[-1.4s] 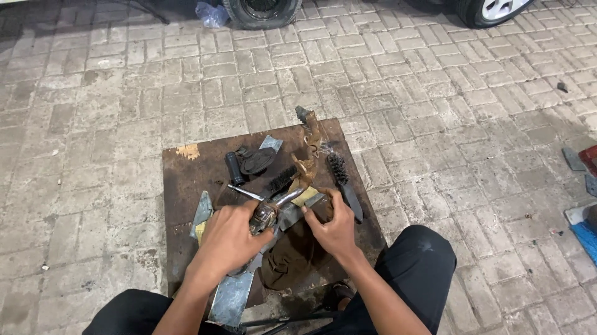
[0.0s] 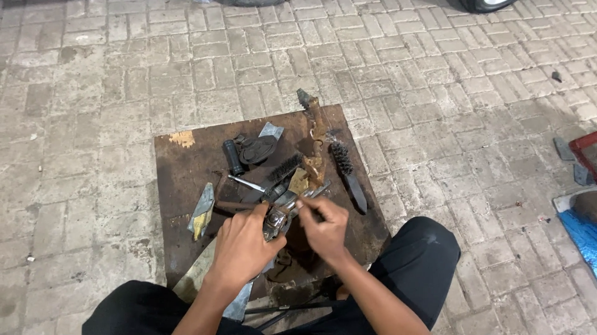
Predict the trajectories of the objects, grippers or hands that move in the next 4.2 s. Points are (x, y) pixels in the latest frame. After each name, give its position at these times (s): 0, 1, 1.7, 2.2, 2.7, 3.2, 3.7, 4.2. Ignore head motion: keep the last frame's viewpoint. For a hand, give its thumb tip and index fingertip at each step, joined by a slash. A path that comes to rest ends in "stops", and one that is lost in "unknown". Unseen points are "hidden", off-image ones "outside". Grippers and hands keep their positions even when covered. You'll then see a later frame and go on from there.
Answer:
metal linkage with shiny joint and rusty arm: (283, 208) (282, 209) (278, 221) (280, 221) (278, 223) (275, 224) (281, 218) (284, 217)
small dark piece of sandpaper: (312, 211) (311, 214) (311, 214) (308, 217) (306, 214) (302, 212) (302, 229) (309, 228)
left hand: (274, 239)/(260, 207) (272, 238)/(262, 212) (267, 250)/(258, 218) (270, 244)/(262, 215) (259, 225)/(254, 214) (259, 217)/(264, 225) (277, 232)/(272, 217) (276, 241)/(275, 212)
right hand: (299, 204)/(298, 203) (300, 208)/(298, 203) (299, 208)/(299, 198) (297, 207)/(292, 202) (305, 213)/(295, 210) (304, 210)/(302, 213) (295, 234)/(294, 235) (309, 238)/(313, 234)

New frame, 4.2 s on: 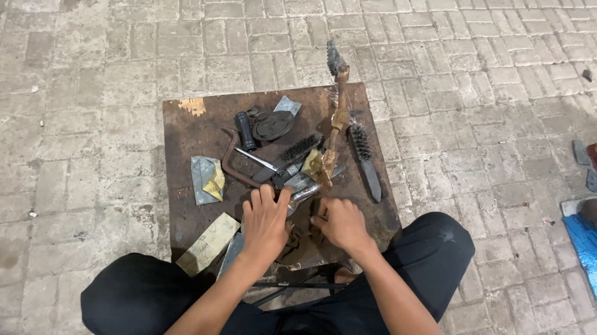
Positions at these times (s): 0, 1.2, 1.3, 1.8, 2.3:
small dark piece of sandpaper: (319, 212) (313, 195) (311, 197) (313, 202) (308, 211)
left hand: (285, 222)/(286, 193) (290, 218)/(282, 190) (291, 217)/(283, 190) (299, 204)/(300, 202) (303, 221)/(302, 215)
right hand: (319, 222)/(322, 218) (310, 196)/(305, 187) (306, 197)/(307, 191) (305, 202)/(308, 201) (313, 215)/(317, 212)

